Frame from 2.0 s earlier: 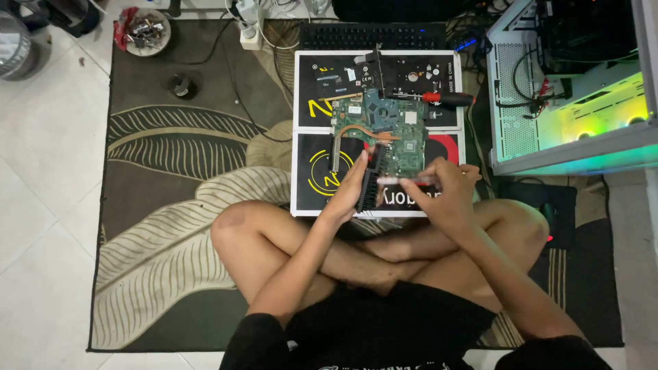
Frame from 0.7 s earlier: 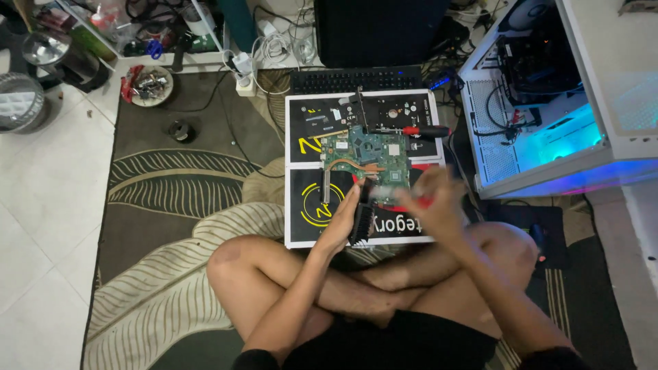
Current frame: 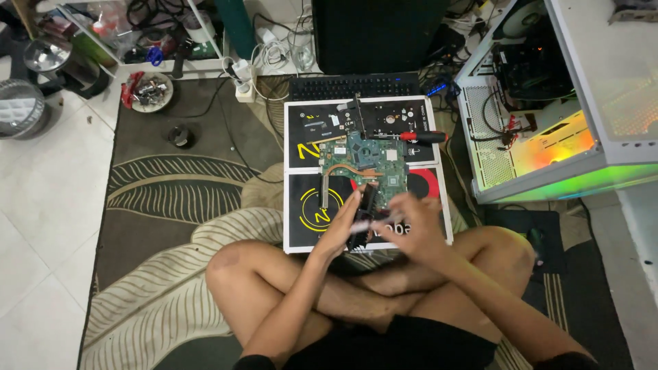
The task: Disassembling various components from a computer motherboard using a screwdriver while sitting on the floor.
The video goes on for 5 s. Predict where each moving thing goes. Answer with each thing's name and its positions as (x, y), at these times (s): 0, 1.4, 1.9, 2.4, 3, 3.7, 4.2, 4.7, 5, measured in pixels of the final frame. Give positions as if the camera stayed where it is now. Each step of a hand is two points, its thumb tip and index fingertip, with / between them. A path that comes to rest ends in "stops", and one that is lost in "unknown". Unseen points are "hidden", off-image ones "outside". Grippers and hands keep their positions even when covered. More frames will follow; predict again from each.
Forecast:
pale pink toothbrush: (379, 222) (378, 243) (383, 217) (402, 192) (395, 206) (382, 244) (411, 185) (399, 204) (381, 246)
right hand: (371, 229)/(389, 207) (369, 245)/(385, 234) (386, 223)/(397, 220) (396, 196)/(416, 191) (391, 207)/(412, 209) (370, 246)/(388, 235) (407, 188)/(425, 187) (393, 207)/(412, 200) (373, 251)/(392, 239)

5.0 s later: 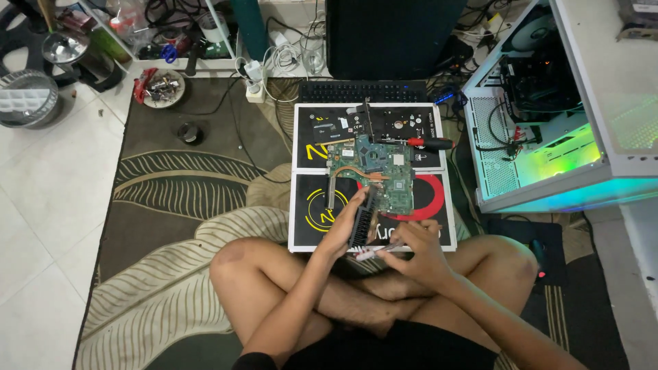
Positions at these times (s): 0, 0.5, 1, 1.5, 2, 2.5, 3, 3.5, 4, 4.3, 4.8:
pale pink toothbrush: (383, 250) (393, 231) (381, 237) (378, 244) (380, 242) (394, 228) (382, 249) (413, 192) (419, 189) (393, 224) (377, 251)
left hand: (363, 194)/(375, 186) (364, 195)/(376, 185) (365, 197)/(377, 189) (365, 195)/(379, 190) (360, 196)/(369, 192) (361, 192)/(375, 189) (368, 194)/(382, 187) (369, 200)/(379, 192) (369, 199)/(381, 192) stops
right hand: (376, 254)/(395, 244) (386, 230)/(399, 226) (371, 237)/(387, 234) (370, 244)/(387, 237) (370, 241)/(386, 235) (390, 231)/(404, 226) (375, 252)/(389, 241) (406, 195)/(425, 192) (412, 193)/(426, 192) (390, 231)/(400, 227) (364, 252)/(381, 245)

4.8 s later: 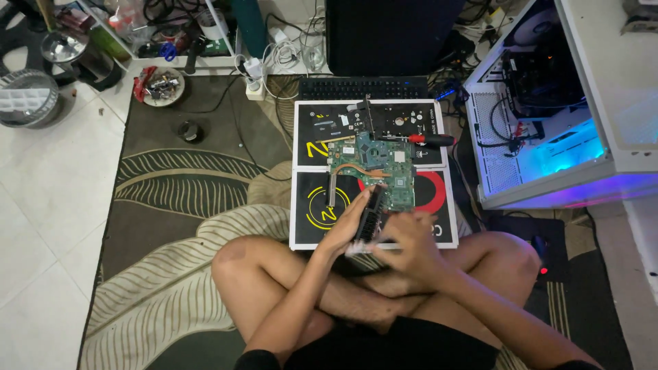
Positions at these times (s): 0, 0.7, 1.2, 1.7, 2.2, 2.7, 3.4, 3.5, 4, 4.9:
pale pink toothbrush: (376, 247) (384, 219) (377, 244) (386, 237) (391, 207) (398, 201) (396, 209) (407, 194) (408, 194) (391, 220)
right hand: (363, 248)/(381, 241) (376, 220)/(393, 219) (361, 246)/(382, 240) (377, 236)/(394, 232) (384, 209)/(406, 209) (393, 203)/(415, 201) (397, 205)/(416, 205) (401, 195)/(425, 196) (404, 194)/(423, 195) (386, 221)/(406, 222)

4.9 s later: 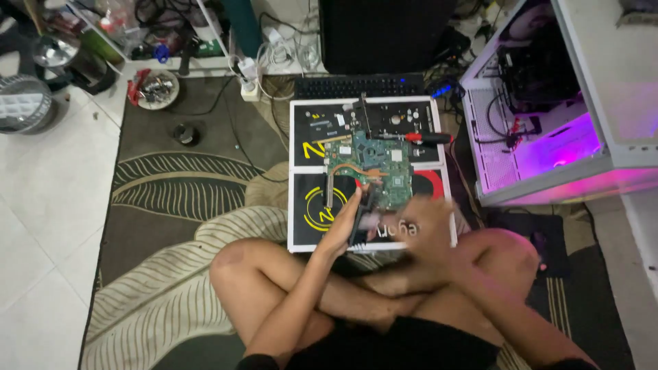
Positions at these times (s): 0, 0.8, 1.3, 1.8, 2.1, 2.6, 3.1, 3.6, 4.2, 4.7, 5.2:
pale pink toothbrush: (390, 219) (393, 222) (403, 205) (386, 230) (389, 225) (387, 228) (400, 216) (397, 214) (391, 213) (384, 228) (390, 234)
right hand: (385, 220)/(405, 221) (385, 227)/(400, 219) (395, 208)/(411, 206) (381, 234)/(394, 225) (383, 232)/(398, 225) (378, 234)/(396, 224) (392, 219)/(409, 219) (389, 220)/(407, 217) (381, 219)/(404, 211) (375, 232)/(396, 222) (385, 235)/(402, 229)

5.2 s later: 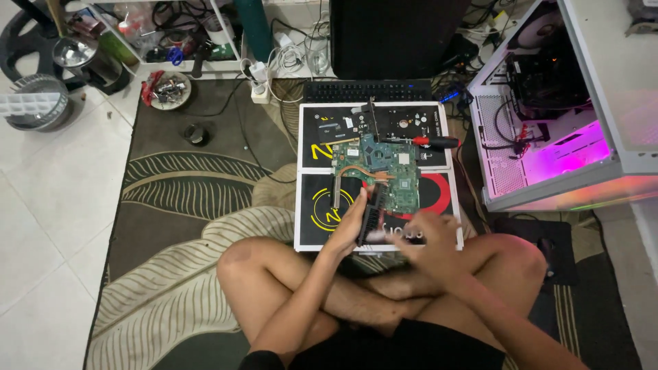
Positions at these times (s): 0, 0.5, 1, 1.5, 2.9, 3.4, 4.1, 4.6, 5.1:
pale pink toothbrush: (396, 237) (395, 248) (392, 241) (414, 205) (416, 200) (391, 245) (387, 250) (411, 202) (390, 246)
right hand: (391, 239)/(408, 233) (388, 251)/(402, 242) (382, 249)/(399, 233) (407, 209)/(421, 204) (411, 204)/(431, 199) (384, 248)/(399, 236) (378, 257)/(395, 243) (403, 206)/(426, 201) (381, 250)/(398, 238)

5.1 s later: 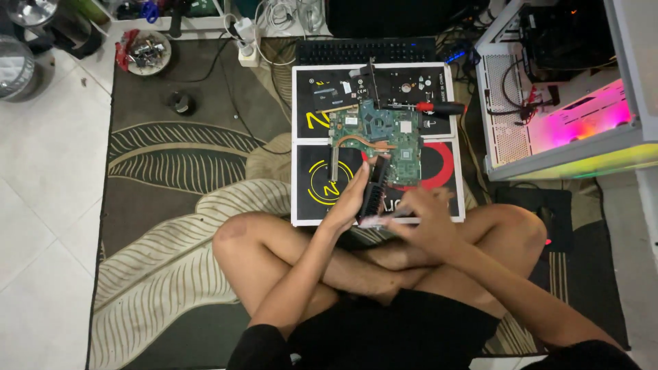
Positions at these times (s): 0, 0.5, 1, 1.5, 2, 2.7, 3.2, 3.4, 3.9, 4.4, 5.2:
black finned plastic component: (374, 190) (371, 194) (371, 194) (371, 193) (367, 196) (372, 181) (364, 189) (356, 198) (368, 202) (374, 201) (376, 199)
pale pink toothbrush: (390, 220) (408, 190) (394, 213) (398, 194) (428, 164) (426, 168) (413, 192) (409, 198) (403, 206) (416, 198) (414, 194)
left hand: (369, 164)/(385, 156) (367, 166)/(383, 160) (366, 167)/(381, 162) (375, 169)/(389, 158) (365, 169)/(379, 158) (386, 205)/(381, 164) (390, 195)/(380, 172) (377, 196)/(382, 180) (385, 201)/(385, 189) (391, 204)/(395, 191) (393, 201)/(398, 193)
right hand: (381, 225)/(398, 212) (404, 194)/(421, 191) (387, 218)/(405, 207) (396, 202)/(407, 197) (422, 166)/(440, 169) (424, 172)/(419, 165) (409, 194)/(409, 179) (410, 213)/(408, 195) (408, 227)/(402, 205) (421, 222)/(419, 200) (424, 216)/(415, 197)

